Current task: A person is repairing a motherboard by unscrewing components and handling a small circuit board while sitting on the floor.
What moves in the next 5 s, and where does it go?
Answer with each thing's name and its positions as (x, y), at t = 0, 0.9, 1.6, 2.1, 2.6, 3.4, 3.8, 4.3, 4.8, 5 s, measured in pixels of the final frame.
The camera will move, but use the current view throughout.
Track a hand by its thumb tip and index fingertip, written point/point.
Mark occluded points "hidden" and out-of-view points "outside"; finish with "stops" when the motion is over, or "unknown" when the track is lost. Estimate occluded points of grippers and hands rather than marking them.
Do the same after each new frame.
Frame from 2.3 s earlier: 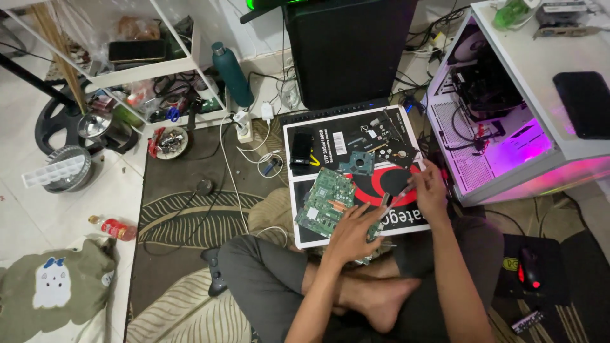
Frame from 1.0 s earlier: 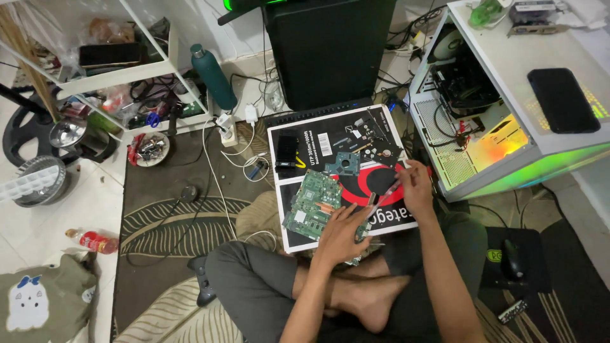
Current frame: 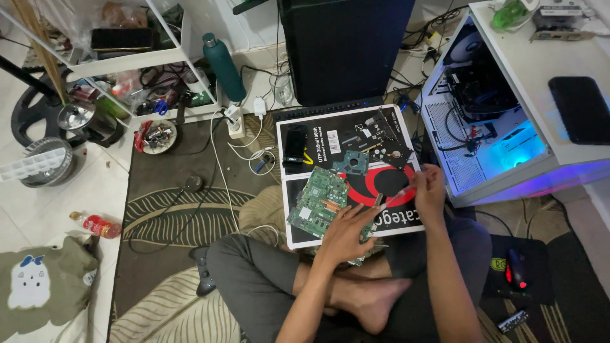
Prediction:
right hand: (421, 172)/(425, 166) (410, 172)/(414, 166) (419, 171)/(423, 164) (420, 170)/(421, 164) (411, 170)/(415, 165) (411, 173)/(414, 167) (409, 173)/(411, 166) (423, 171)/(425, 165) (410, 174)/(413, 166) (417, 172)/(419, 168)

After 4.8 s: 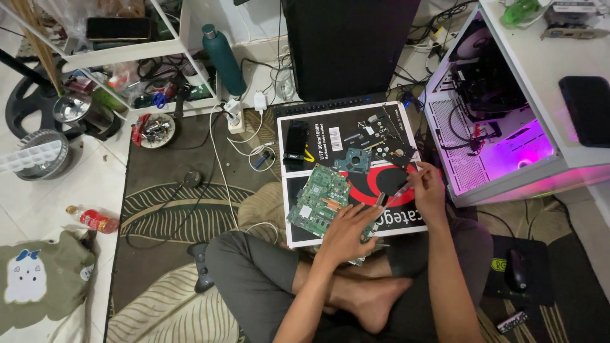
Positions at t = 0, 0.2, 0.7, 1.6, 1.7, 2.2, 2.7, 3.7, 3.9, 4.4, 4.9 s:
right hand: (413, 172)/(417, 165) (421, 170)/(423, 166) (421, 171)/(423, 167) (427, 169)/(430, 162) (414, 173)/(418, 165) (425, 169)/(427, 165) (422, 170)/(425, 165) (430, 170)/(434, 163) (410, 174)/(415, 167) (427, 168)/(428, 164) (421, 171)/(426, 165)

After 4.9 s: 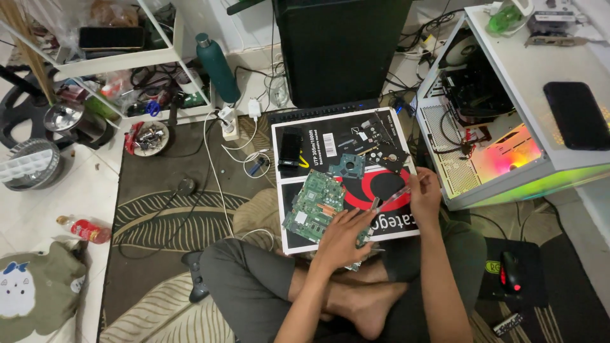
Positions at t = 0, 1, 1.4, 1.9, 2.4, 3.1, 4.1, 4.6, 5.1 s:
right hand: (412, 176)/(417, 170) (418, 175)/(419, 170) (400, 177)/(405, 172) (400, 177)/(405, 171) (407, 176)/(409, 171) (409, 174)/(412, 170) (416, 173)/(418, 169) (399, 181)/(402, 175) (405, 178)/(408, 175)

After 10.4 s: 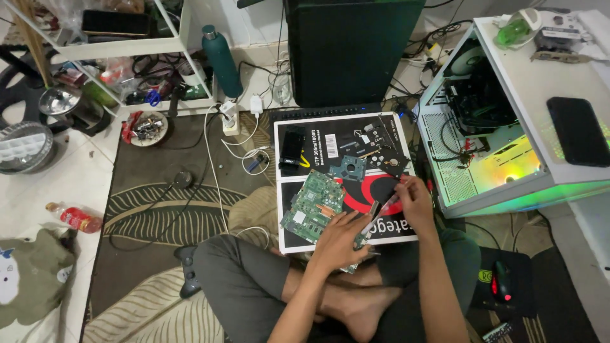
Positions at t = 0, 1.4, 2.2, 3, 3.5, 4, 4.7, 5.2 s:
right hand: (398, 186)/(401, 183) (411, 180)/(411, 180) (421, 179)/(422, 177) (402, 184)/(403, 181) (419, 181)/(419, 178) (416, 181)/(417, 180) (411, 180)/(413, 177) (412, 180)/(411, 180)

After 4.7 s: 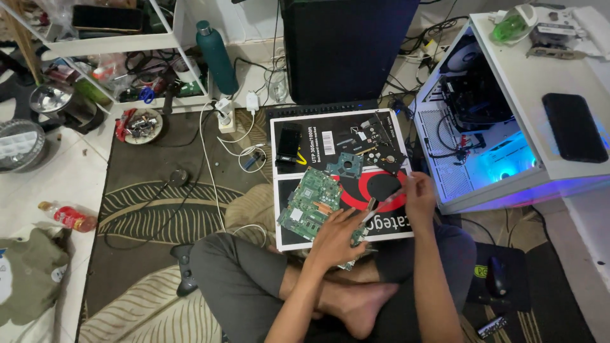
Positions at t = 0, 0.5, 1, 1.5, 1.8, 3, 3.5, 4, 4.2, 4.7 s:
right hand: (410, 179)/(411, 176) (411, 178)/(410, 179) (401, 182)/(403, 180) (409, 179)/(410, 179) (412, 178)/(410, 179) (422, 178)/(423, 176) (421, 177)/(420, 174) (413, 178)/(413, 176) (424, 178)/(424, 175) (417, 176)/(417, 175)

